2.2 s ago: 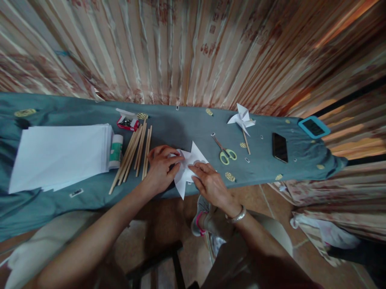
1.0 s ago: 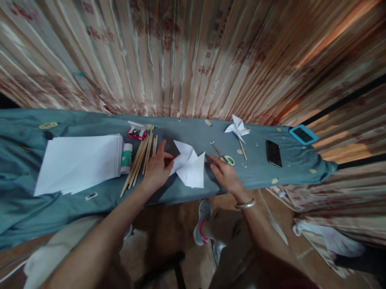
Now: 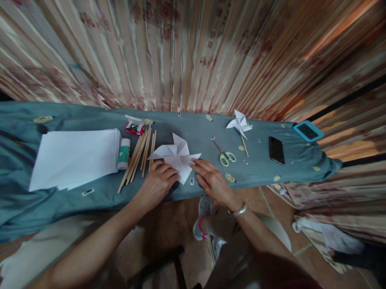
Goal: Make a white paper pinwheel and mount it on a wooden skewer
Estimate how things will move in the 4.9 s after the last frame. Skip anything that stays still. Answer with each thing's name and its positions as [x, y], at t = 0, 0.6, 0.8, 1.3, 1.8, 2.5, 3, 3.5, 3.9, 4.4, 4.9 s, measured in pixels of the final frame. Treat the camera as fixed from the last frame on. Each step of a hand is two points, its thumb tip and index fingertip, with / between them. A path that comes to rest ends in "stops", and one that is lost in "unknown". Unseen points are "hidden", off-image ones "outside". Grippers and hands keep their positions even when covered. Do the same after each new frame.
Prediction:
left hand: [175, 177]/[180, 179] [173, 180]/[179, 180] [163, 174]/[169, 166] [162, 176]/[172, 164] [164, 177]/[175, 166] [165, 176]/[174, 167] [168, 176]/[174, 167] [168, 176]/[175, 168] [168, 174]/[175, 165] [173, 167]/[179, 162] [173, 167]/[180, 161]
right hand: [198, 175]/[189, 166] [184, 184]/[181, 173] [186, 181]/[182, 170] [181, 179]/[176, 167] [181, 179]/[176, 167] [181, 180]/[177, 167] [178, 177]/[177, 165] [175, 172]/[173, 163] [175, 167]/[174, 164] [179, 162]/[173, 163] [183, 158]/[175, 162]

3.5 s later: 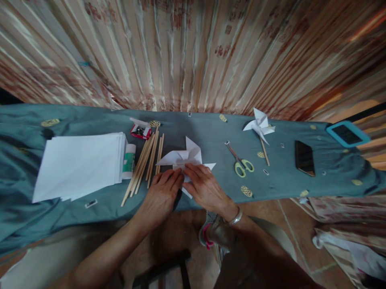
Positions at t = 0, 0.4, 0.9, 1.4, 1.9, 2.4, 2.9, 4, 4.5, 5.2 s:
left hand: [176, 187]/[183, 177] [175, 185]/[184, 174] [181, 178]/[188, 171] [182, 178]/[189, 170] [181, 179]/[190, 173] [180, 178]/[189, 174] [183, 179]/[189, 173] [185, 182]/[189, 172] stops
right hand: [183, 184]/[182, 172] [184, 179]/[183, 173] [188, 175]/[181, 173] [193, 170]/[184, 172] [199, 194]/[194, 183] [198, 192]/[193, 187] [196, 192]/[192, 186] [196, 169]/[193, 171] [196, 169]/[193, 171] [197, 170]/[197, 174]

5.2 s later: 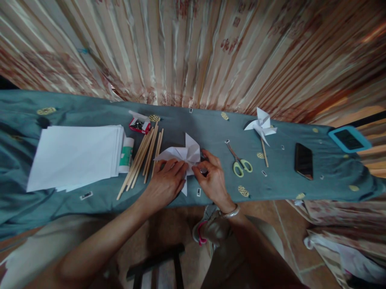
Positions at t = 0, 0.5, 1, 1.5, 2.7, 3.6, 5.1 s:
left hand: [183, 178]/[188, 167] [184, 178]/[188, 167] [183, 178]/[187, 168] [184, 178]/[187, 167] [187, 155]/[188, 136] [187, 156]/[191, 150] [183, 161]/[183, 140]
right hand: [194, 167]/[194, 171] [194, 166]/[194, 170] [194, 166]/[195, 165] [193, 171]/[184, 162] stops

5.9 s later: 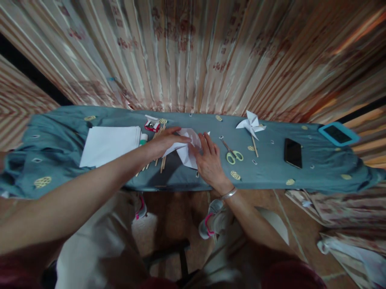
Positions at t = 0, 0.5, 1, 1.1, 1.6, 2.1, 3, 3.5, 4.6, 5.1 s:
white paper pinwheel without a stick: [189, 146] [182, 147] [176, 148] [176, 149] [179, 154] [182, 153] [181, 142] stops
right hand: [198, 156]/[189, 145] [190, 157]/[180, 148] [186, 159]/[174, 149] [186, 160]/[173, 148] [188, 163]/[176, 154] [188, 158]/[181, 152] [181, 150]/[183, 152] stops

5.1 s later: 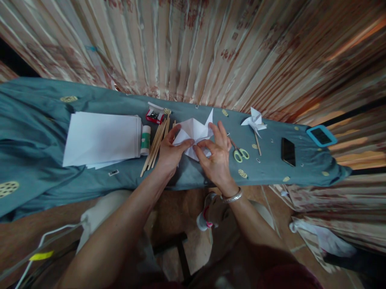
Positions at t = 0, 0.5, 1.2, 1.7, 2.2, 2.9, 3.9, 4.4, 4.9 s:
white paper pinwheel without a stick: [194, 136] [194, 137] [195, 138] [195, 139] [194, 141] [198, 143] [204, 135] [198, 136] [194, 134]
left hand: [194, 141]/[183, 126] [194, 141]/[182, 126] [195, 144]/[185, 127] [195, 144]/[185, 127] [190, 141]/[178, 125] [196, 145]/[184, 128] [193, 146]/[193, 142] [202, 143]/[196, 138] [198, 140]/[190, 137]
right hand: [197, 146]/[196, 149] [196, 146]/[196, 149] [197, 145]/[197, 149] [197, 146]/[198, 150] [204, 145]/[214, 128] [197, 146]/[205, 134] [208, 136]/[209, 135] [198, 137]/[202, 135] [195, 137]/[199, 135]

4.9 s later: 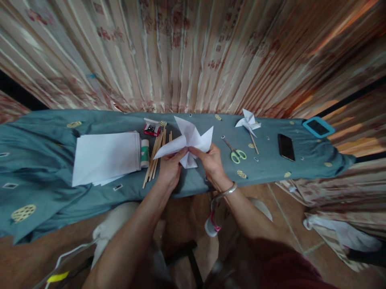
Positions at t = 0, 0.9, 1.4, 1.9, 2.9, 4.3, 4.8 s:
white paper pinwheel without a stick: [188, 144] [186, 150] [193, 162] [198, 165] [184, 151] [185, 148] [174, 146]
left hand: [191, 149]/[185, 147] [189, 150]/[182, 146] [198, 164]/[195, 157] [202, 167]/[198, 160] [186, 151]/[179, 146] [189, 148]/[179, 141] [177, 145]/[171, 145]
right hand: [189, 147]/[193, 144] [211, 143]/[206, 140] [200, 162]/[197, 159] [206, 160]/[214, 135] [217, 140]/[216, 135] [176, 160]/[178, 155] [185, 171]/[184, 163]

